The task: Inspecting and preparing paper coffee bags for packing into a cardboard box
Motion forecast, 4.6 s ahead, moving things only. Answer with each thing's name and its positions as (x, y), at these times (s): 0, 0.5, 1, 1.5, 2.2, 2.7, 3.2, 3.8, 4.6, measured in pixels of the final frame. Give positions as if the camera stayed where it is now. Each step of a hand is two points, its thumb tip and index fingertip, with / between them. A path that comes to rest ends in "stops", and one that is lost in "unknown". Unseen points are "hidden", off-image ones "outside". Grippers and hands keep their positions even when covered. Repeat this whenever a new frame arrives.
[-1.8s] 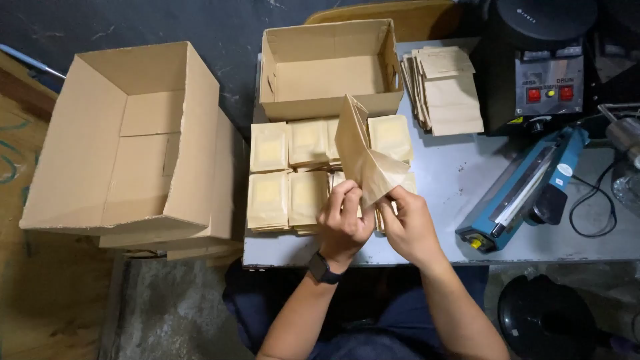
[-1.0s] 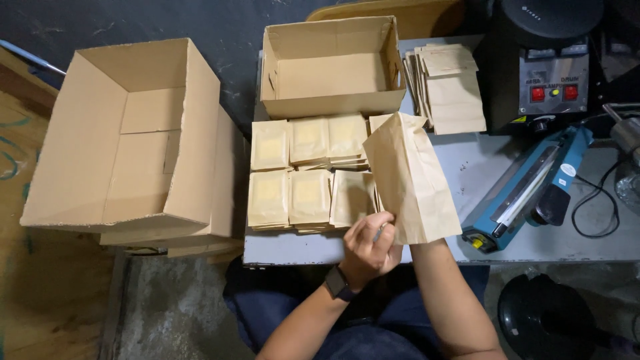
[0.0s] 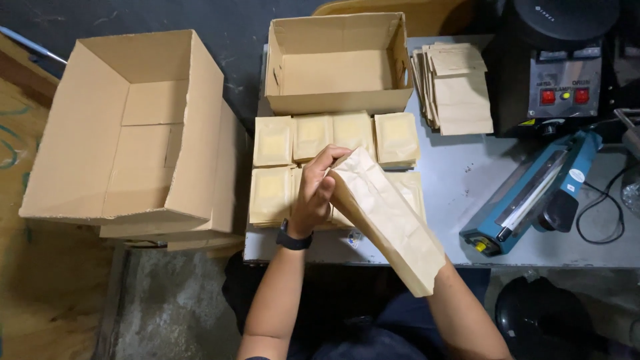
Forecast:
brown paper bag: (387, 218) (398, 218) (391, 219) (354, 182) (279, 170) (280, 176) (273, 182) (285, 199) (305, 200)
flat kraft coffee sachet: (352, 200) (352, 200) (352, 200) (352, 200) (352, 200) (353, 205) (376, 194) (344, 242) hidden
left hand: (329, 183)/(357, 158) (331, 197)/(356, 164) (331, 198)/(352, 156) (286, 162)/(302, 152) (220, 169)/(238, 162) (222, 173)/(241, 162) (214, 174)/(236, 157) (226, 202)/(231, 171) (249, 188)/(281, 153)
right hand: (418, 211)/(406, 202) (414, 216)/(402, 205) (388, 208)/(372, 191) (387, 214)/(370, 195) (360, 193)/(367, 172) (351, 215)/(361, 181) (390, 193)/(395, 189) (368, 244)/(378, 244) (343, 249)/(339, 249)

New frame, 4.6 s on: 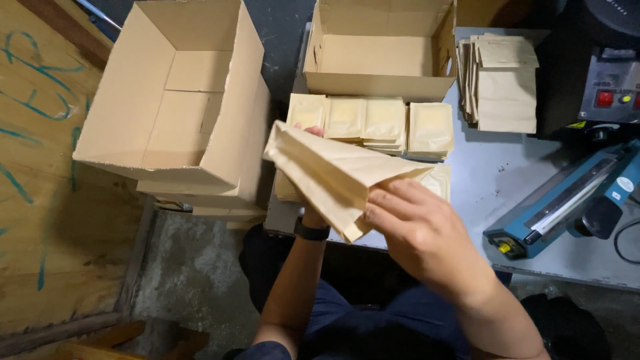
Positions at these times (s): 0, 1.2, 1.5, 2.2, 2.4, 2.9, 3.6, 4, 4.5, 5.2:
brown paper bag: (335, 175) (369, 177) (373, 181) (355, 167) (339, 157) (328, 156) (327, 154) (331, 151) (335, 150) hidden
flat kraft coffee sachet: (380, 175) (380, 175) (380, 175) (380, 175) (380, 175) (380, 175) (380, 175) (389, 173) (445, 154) (353, 182)
left hand: (282, 155)/(316, 126) (316, 147)/(343, 134) (320, 157)/(343, 146) (305, 141)/(335, 129) (294, 143)/(310, 129) (288, 140)/(306, 126) (285, 138)/(305, 125) (288, 138)/(309, 126) (292, 137)/(313, 125) unknown
right hand: (374, 216)/(369, 217) (376, 206)/(376, 213) (375, 207)/(374, 212) (408, 180)/(394, 171) (433, 163)/(427, 154) (378, 202)/(379, 174) (381, 205)/(383, 204) (395, 180)/(401, 180) (472, 176)/(481, 165) (369, 196)/(356, 196)

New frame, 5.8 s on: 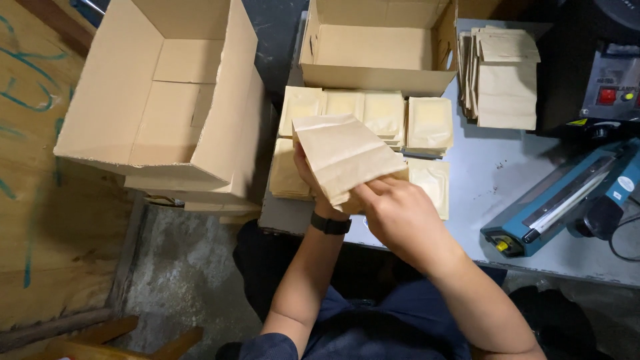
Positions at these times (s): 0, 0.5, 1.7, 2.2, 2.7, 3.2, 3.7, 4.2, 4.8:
flat kraft coffee sachet: (430, 122) (430, 122) (445, 132) (391, 195) (373, 189) (368, 197) (373, 188) hidden hidden
right hand: (369, 196)/(361, 196) (431, 138)/(426, 123) (492, 133)/(493, 126) (401, 203)/(407, 200) (388, 205)/(378, 204) (380, 203)/(371, 198) (380, 186)/(375, 184) (377, 196)/(373, 190) (427, 157)/(415, 151)

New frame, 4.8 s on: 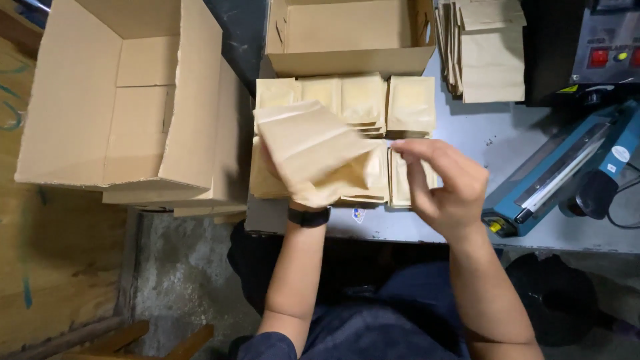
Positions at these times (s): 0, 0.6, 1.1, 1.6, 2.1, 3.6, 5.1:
flat kraft coffee sachet: hidden (335, 149) (335, 149) (334, 150) (359, 136) hidden hidden
right hand: (406, 150)/(391, 146) (327, 180)/(319, 172) (324, 185)/(319, 177) (326, 183)/(322, 179) (380, 143)/(370, 139) (364, 194)/(369, 203) (401, 191)/(407, 163)

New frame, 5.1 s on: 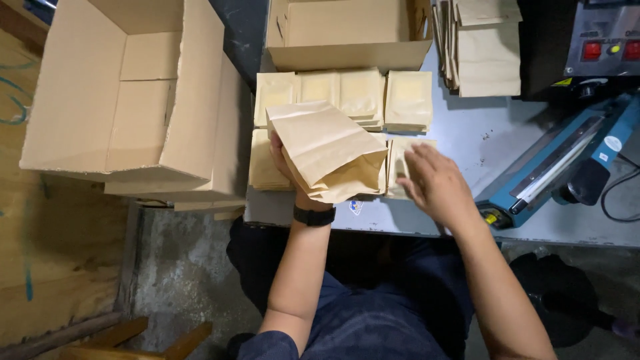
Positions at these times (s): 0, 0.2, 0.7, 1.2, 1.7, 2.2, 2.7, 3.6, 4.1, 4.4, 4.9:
brown paper bag: (326, 150) (328, 150) (329, 150) (331, 150) (333, 148) (345, 146) (382, 154) (485, 115) (493, 116) (503, 110) (506, 112)
flat kraft coffee sachet: (406, 169) (406, 169) (412, 172) (411, 173) (420, 172) (402, 217) hidden hidden hidden hidden hidden
left hand: (277, 129)/(300, 120) (277, 130)/(300, 120) (277, 131)/(298, 123) (278, 134)/(296, 127) (277, 130)/(295, 125) (291, 137)/(308, 133) (334, 121)/(354, 116) (441, 113)/(466, 116) (468, 129)/(455, 103) (474, 124)/(475, 103) (478, 111)/(480, 81)
right hand: (399, 182)/(405, 153) (405, 181)/(413, 140) (402, 186)/(413, 149) (404, 181)/(416, 150) (430, 177)/(441, 176) (399, 209)/(401, 202) (398, 178)/(386, 167) (511, 135)/(523, 129) (506, 137)/(512, 136) (525, 132)/(519, 131) (517, 129)/(553, 119)

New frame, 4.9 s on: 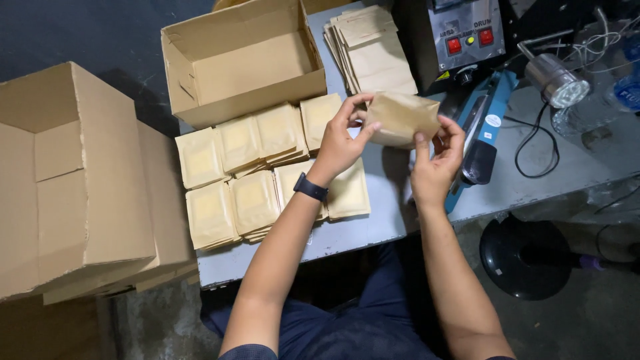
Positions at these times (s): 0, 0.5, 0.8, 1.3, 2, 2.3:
brown paper bag: (402, 120) (399, 130) (397, 133) (390, 138) (317, 209) (268, 234)
left hand: (379, 124)/(371, 99) (385, 147)/(385, 133) (382, 140)/(381, 135) (376, 121)/(379, 130) (303, 195)/(306, 198) (203, 261)/(224, 238)
right hand: (417, 131)/(440, 116) (427, 125)/(425, 118) (400, 148)/(395, 132) (411, 145)/(404, 132) (326, 198)/(329, 195) (289, 239)/(293, 202)

